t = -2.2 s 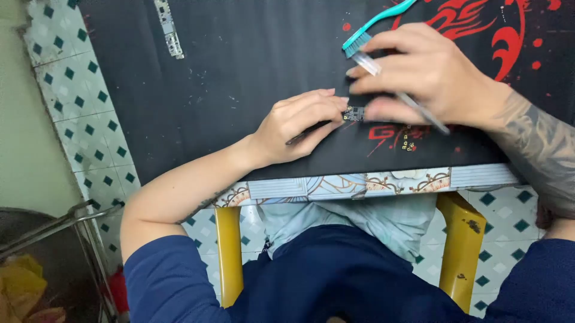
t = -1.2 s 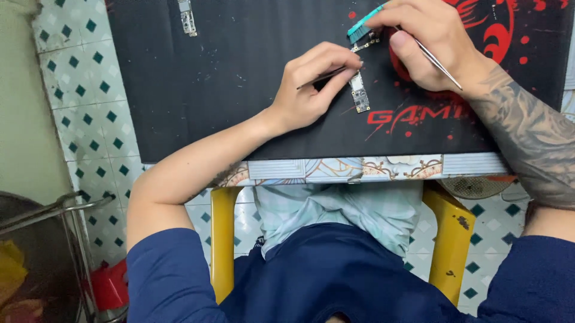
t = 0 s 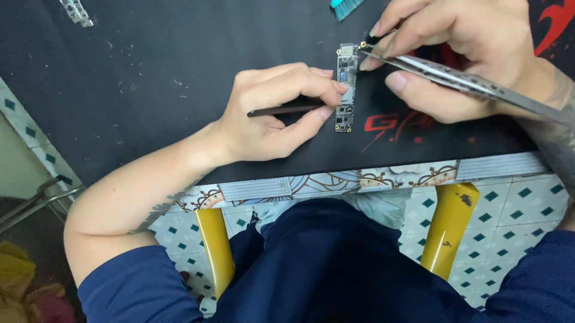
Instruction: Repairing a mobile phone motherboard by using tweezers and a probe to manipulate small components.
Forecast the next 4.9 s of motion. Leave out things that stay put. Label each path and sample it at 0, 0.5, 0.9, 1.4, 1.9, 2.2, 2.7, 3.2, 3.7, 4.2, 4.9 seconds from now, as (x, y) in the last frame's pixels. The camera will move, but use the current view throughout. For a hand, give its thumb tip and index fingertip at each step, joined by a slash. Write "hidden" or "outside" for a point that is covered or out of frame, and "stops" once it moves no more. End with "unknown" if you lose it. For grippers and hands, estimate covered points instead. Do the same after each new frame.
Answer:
phone motherboard: (346, 88) (343, 93) (342, 92) (343, 95) (345, 97) (347, 98) (350, 98) (347, 106) stops
silver tweezers: (472, 85) (453, 105) (461, 88) (467, 76) (463, 77) (463, 78) (465, 74) (453, 77) (458, 76) (456, 79) (452, 81)
black tweezers: (292, 109) (296, 105) (285, 92) (297, 94) (298, 95) (300, 94) (301, 92) (300, 93) (302, 94) (301, 94) (300, 88)
left hand: (331, 104)/(336, 103) (327, 113)/(325, 108) (328, 96)/(315, 84) (331, 91)/(325, 87) (334, 95)/(325, 90) (334, 95)/(325, 90) (337, 94)/(325, 94) (334, 100)/(329, 99) (336, 99)/(334, 99) (333, 99)/(330, 99) (335, 98)/(332, 87)
right hand: (387, 70)/(392, 53) (358, 123)/(393, 118) (363, 112)/(395, 109) (369, 98)/(395, 92) (365, 94)/(394, 95) (364, 93)/(396, 95) (363, 88)/(398, 95) (370, 90)/(398, 99) stops

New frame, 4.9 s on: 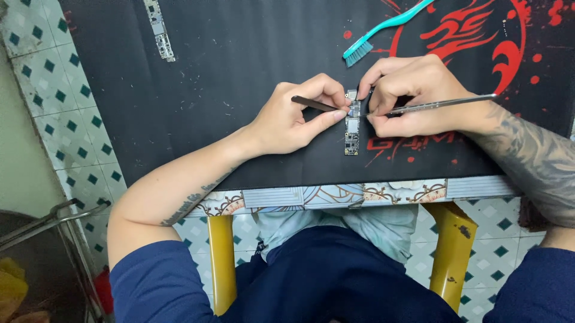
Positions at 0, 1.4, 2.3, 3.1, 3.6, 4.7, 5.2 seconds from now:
silver tweezers: (428, 106) (428, 108) (434, 101) (431, 112) (428, 114) (432, 108) (446, 90)
right hand: (368, 114)/(390, 120) (366, 115)/(391, 119) (369, 112)/(391, 115) (367, 123)/(390, 120) (368, 121)/(390, 120) (368, 112)/(392, 111) (379, 70)/(399, 82)

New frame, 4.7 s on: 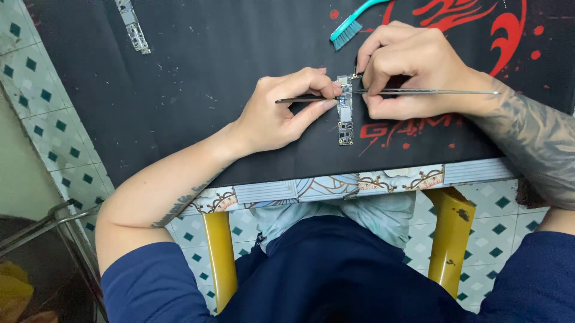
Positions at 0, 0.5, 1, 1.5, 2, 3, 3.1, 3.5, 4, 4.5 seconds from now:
silver tweezers: (426, 92) (440, 71) (435, 82) (427, 86) (442, 73) (424, 90) (433, 82) (426, 87) (433, 83) (427, 86)
right hand: (359, 99)/(384, 97) (369, 53)/(390, 65) (364, 93)/(383, 94) (362, 100)/(380, 98) (363, 72)/(393, 82) (359, 102)/(380, 98) (361, 84)/(384, 93) (362, 94)/(381, 97) (360, 90)/(384, 94) (363, 96)/(381, 99)

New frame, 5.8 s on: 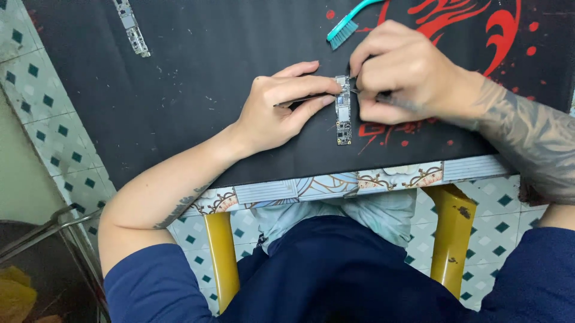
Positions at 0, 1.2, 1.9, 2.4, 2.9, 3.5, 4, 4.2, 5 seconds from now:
silver tweezers: (409, 105) (420, 88) (429, 63) (437, 76) (424, 83) (424, 86) (422, 87) (425, 80) (422, 87)
right hand: (347, 102)/(375, 100) (356, 101)/(376, 100) (366, 81)/(371, 74) (365, 94)/(380, 96) (360, 101)/(379, 99) (360, 101)/(378, 99) (359, 102)/(376, 97) (360, 95)/(377, 97) (360, 94)/(376, 98)

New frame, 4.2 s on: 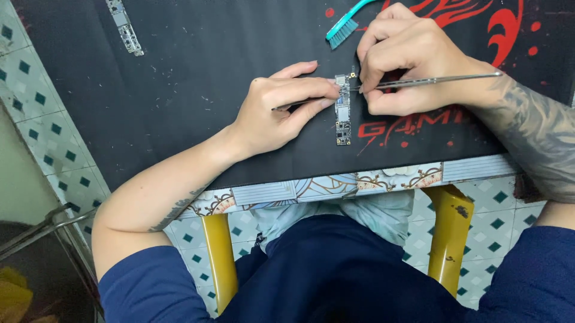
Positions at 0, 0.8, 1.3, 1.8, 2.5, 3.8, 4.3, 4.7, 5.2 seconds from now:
silver tweezers: (425, 81) (422, 88) (418, 75) (444, 63) (442, 55) (440, 56) (437, 58) (437, 65) (439, 67)
black tweezers: (300, 102) (301, 102) (301, 103) (300, 103) (303, 102) (287, 89) (290, 90) (297, 97) (292, 99)
left hand: (327, 99)/(335, 96) (327, 99)/(335, 96) (327, 101)/(335, 98) (327, 100)/(335, 97) (329, 102)/(337, 99) (320, 95)/(319, 94) (317, 94)/(324, 88) (329, 105)/(329, 97) (323, 95)/(330, 88)
right hand: (359, 95)/(377, 98) (359, 94)/(376, 99) (361, 59)/(369, 60) (368, 39)/(408, 58) (358, 50)/(387, 52) (357, 53)/(378, 54) (358, 56)/(377, 56) (367, 57)/(376, 58) (361, 86)/(377, 77)

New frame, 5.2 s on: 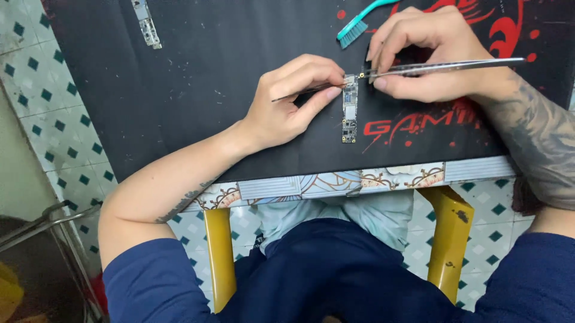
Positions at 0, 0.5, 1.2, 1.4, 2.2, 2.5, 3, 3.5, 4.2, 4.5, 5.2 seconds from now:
phone motherboard: (350, 108) (351, 107) (350, 107) (350, 107) (345, 102) (353, 96) (354, 95) (355, 96) (363, 91) stops
silver tweezers: (445, 66) (431, 80) (428, 83) (428, 83) (366, 115) (379, 110) (391, 112) (394, 111) (432, 85) (425, 91) (421, 95)
black tweezers: (305, 92) (312, 102) (310, 101) (310, 101) (293, 76) (294, 77) (304, 91) (310, 96) stops
left hand: (335, 88)/(342, 82) (340, 99)/(348, 96) (339, 99)/(347, 97) (340, 99)/(348, 96) (320, 67)/(324, 62) (323, 71)/(327, 66) (332, 86)/(335, 84) (337, 93)/(341, 92) (336, 92)/(338, 95) stops
right hand: (370, 83)/(385, 75) (371, 94)/(386, 96) (371, 96)/(384, 96) (370, 97)/(384, 96) (328, 124)/(369, 93) (357, 97)/(353, 87) (355, 96)/(359, 87) (357, 91)/(364, 86) (369, 102)/(382, 101) (363, 102)/(374, 102) (361, 109)/(375, 109)

